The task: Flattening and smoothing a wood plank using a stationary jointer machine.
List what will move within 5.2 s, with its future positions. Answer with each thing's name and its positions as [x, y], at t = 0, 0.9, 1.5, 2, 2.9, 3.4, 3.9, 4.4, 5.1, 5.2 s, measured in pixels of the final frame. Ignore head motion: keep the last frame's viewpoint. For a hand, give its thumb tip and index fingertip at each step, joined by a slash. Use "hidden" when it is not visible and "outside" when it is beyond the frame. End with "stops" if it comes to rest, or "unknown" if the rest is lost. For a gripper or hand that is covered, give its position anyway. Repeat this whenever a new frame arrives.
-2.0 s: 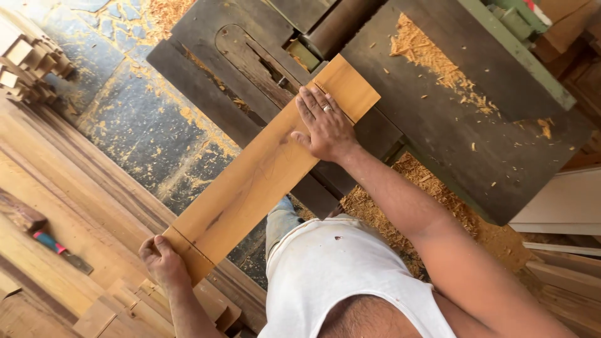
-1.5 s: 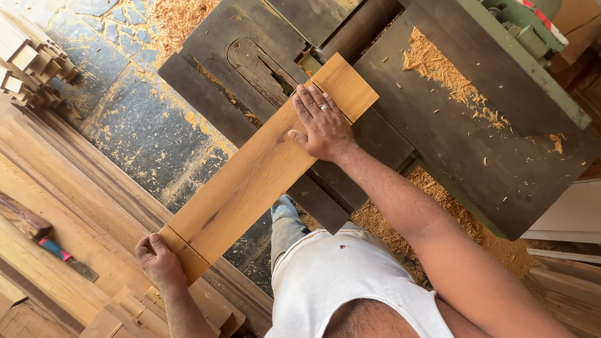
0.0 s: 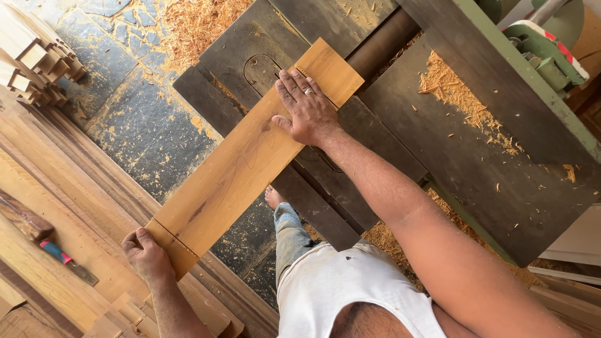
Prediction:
long wooden plank: [252, 158] [246, 161] [246, 167] [249, 168] [249, 221] [250, 229] [248, 232] [255, 226] [248, 221] [251, 219]
left hand: [140, 229]/[142, 232] [135, 224]/[135, 227] [133, 227]/[133, 231] [135, 228]/[136, 230] [67, 298]/[102, 279] [72, 301]/[107, 282] [66, 301]/[99, 283] [72, 278]/[106, 266] [61, 269]/[98, 260] [62, 267]/[104, 260]
right hand: [274, 119]/[280, 80] [272, 119]/[279, 79] [273, 126]/[281, 87] [275, 131]/[284, 92] [415, 199]/[412, 188] [388, 206]/[387, 203] [395, 214]/[397, 207] [402, 216]/[395, 201] [395, 204]/[397, 193] [398, 209]/[403, 196]

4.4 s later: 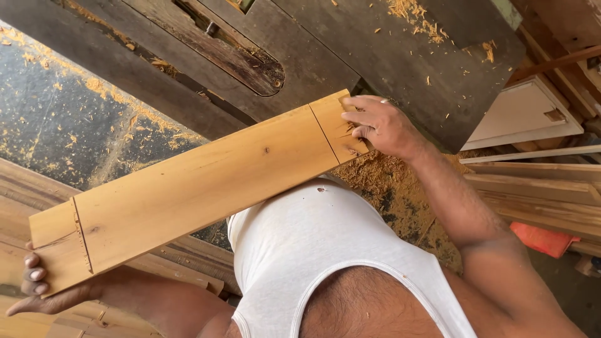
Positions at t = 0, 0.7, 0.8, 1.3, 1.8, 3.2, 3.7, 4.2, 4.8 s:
long wooden plank: [205, 188] [195, 184] [198, 181] [232, 160] [238, 163] [253, 158] stops
left hand: [5, 316]/[45, 288] outside/[31, 285] outside/[38, 283] [81, 236]/[82, 229] [129, 222]/[101, 222] [143, 215]/[117, 216] [144, 214]/[119, 214] [145, 214]/[113, 215] [150, 214]/[123, 212]
right hand: [355, 127]/[344, 114] [345, 118]/[345, 106] [349, 123]/[352, 108] [349, 134]/[368, 116] [344, 133]/[371, 123] [372, 132]/[381, 136] [371, 129]/[384, 120] [358, 136]/[385, 120] [364, 139]/[388, 134]

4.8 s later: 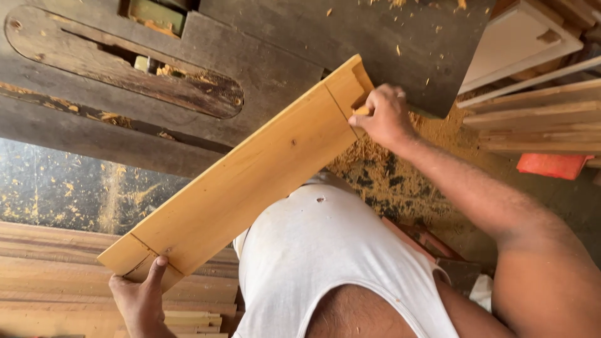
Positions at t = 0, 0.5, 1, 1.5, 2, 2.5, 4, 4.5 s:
long wooden plank: [244, 177] [244, 175] [246, 169] [254, 169] [235, 152] [228, 197] [154, 158] [149, 156]
small wood chip: [362, 111] [408, 72] [435, 13] stops
left hand: [162, 256]/[139, 260] [158, 252]/[136, 257] [160, 245]/[143, 246] [140, 255]/[138, 250] [131, 288]/[113, 264] [141, 295]/[159, 310] [106, 297]/[110, 296] [94, 299]/[100, 298]
right hand: [352, 123]/[374, 112] [406, 87]/[419, 69] [347, 126]/[357, 100] [386, 113]/[385, 98] [368, 23]/[365, 17] [306, 78]/[308, 61] [142, 104]/[110, 51] [134, 102]/[102, 48]

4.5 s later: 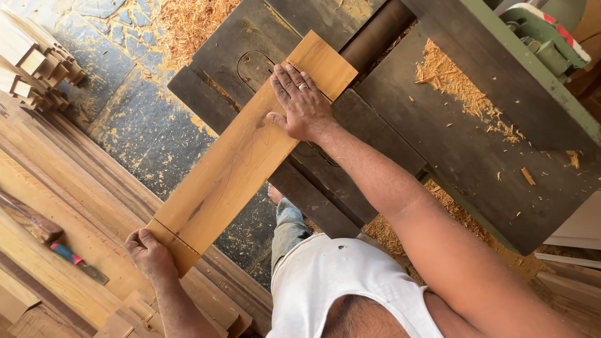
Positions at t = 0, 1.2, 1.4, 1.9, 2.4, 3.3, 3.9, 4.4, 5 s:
long wooden plank: [250, 154] [248, 154] [248, 155] [249, 172] [285, 185] [275, 164] [268, 154] [264, 150] [263, 147]
left hand: [142, 230]/[144, 232] [146, 233]/[148, 234] [149, 238]/[149, 238] [153, 257]/[153, 258] [181, 236]/[174, 240] [174, 220]/[168, 225] [168, 216]/[163, 222] [162, 213]/[158, 219] [162, 211]/[158, 217]
right hand: [269, 116]/[275, 75] [265, 112]/[270, 70] [264, 112]/[267, 71] [267, 129]/[268, 85] [318, 149]/[329, 112] [303, 126]/[311, 88] [292, 114]/[298, 74] [287, 108]/[292, 68] [284, 105]/[289, 65]

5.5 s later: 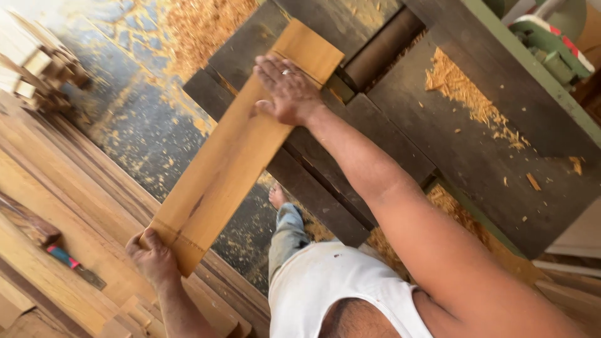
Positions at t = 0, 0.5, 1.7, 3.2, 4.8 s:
long wooden plank: [241, 150] [277, 190] [257, 170] [256, 150] [265, 184]
left hand: [150, 228]/[145, 234] [179, 253]/[168, 258] [158, 229]/[150, 238] [156, 209]/[150, 215] unknown
right hand: [258, 105]/[260, 65] [314, 150]/[322, 116] [287, 126]/[294, 88] [277, 109]/[283, 72] [303, 158]/[313, 131]

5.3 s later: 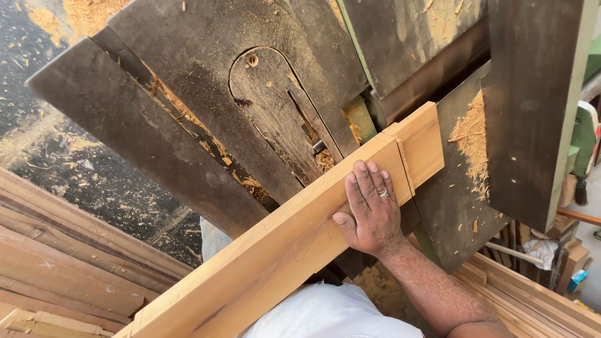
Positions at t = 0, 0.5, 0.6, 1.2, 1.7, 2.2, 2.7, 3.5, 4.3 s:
long wooden plank: [280, 244] [270, 243] [267, 242] [286, 226] [291, 216] [290, 206] [287, 205] [252, 209] [217, 246]
right hand: [336, 216]/[351, 174] [330, 210]/[343, 167] [327, 209]/[343, 165] [326, 208]/[353, 157] [331, 205]/[357, 152] [325, 196]/[346, 142] [321, 193]/[341, 140] [291, 190]/[299, 141] [376, 264]/[396, 250]

